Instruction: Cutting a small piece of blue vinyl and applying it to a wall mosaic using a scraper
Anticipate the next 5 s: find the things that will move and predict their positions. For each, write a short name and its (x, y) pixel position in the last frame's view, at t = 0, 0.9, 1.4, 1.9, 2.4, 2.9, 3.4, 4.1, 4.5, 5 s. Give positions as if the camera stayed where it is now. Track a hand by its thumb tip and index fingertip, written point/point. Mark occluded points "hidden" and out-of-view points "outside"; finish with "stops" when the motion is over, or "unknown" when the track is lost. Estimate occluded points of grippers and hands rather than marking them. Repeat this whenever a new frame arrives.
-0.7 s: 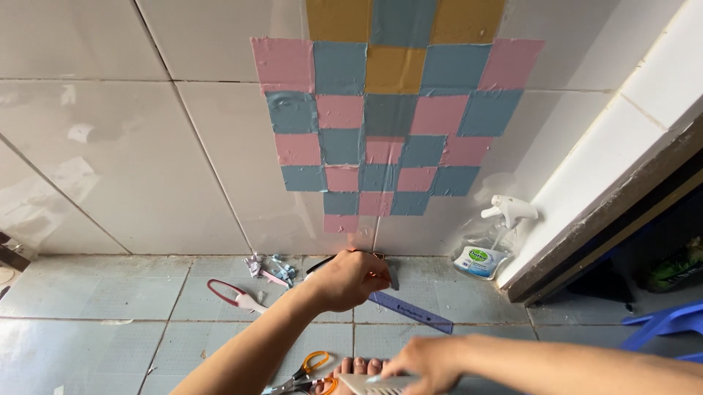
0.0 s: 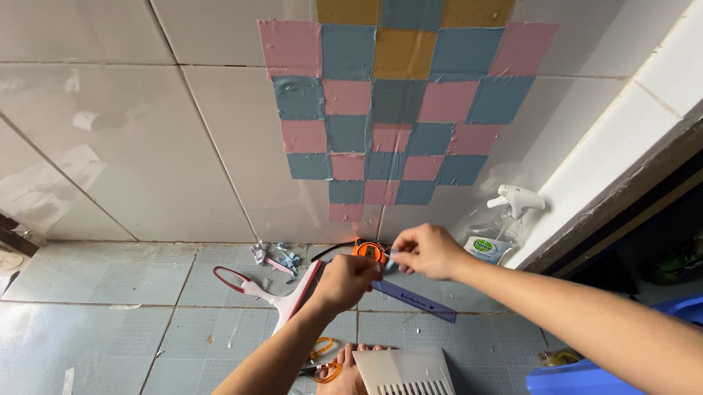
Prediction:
small blue vinyl piece: (389, 267) (396, 275) (395, 284) (419, 265) (409, 256) (400, 260) (399, 254) (390, 259) (386, 261) (405, 256)
clear backing film: hidden hidden hidden (386, 292) (402, 305) (411, 320) (410, 315) (408, 317) (407, 318) (413, 318)
left hand: (374, 273)/(381, 270) (370, 273)/(379, 260) (375, 295)/(383, 286) (389, 305)/(389, 305) (401, 315)/(402, 300) (407, 333)/(399, 331) (401, 321)/(397, 312) (396, 323)/(398, 321) (402, 326)/(395, 323) (406, 323)/(397, 323)
right hand: (399, 260)/(395, 258) (407, 269)/(411, 277) (399, 304)/(397, 278) (429, 305)/(428, 273) (418, 318)/(420, 268) (423, 331)/(418, 271) (420, 328)/(418, 264) (422, 329)/(407, 265) (423, 330)/(405, 267) (422, 319)/(419, 264)

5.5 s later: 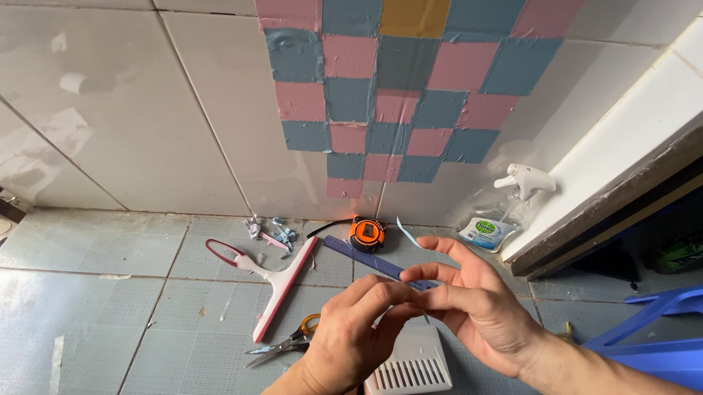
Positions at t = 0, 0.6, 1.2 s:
small blue vinyl piece: (408, 233) (423, 224) (411, 230)
clear backing film: (423, 307) (414, 296) (410, 292)
left hand: (409, 309)/(412, 296) (405, 301)/(398, 301) (397, 294)/(397, 290)
right hand: (432, 297)/(420, 241) (437, 291)/(433, 235) (425, 302)/(426, 239)

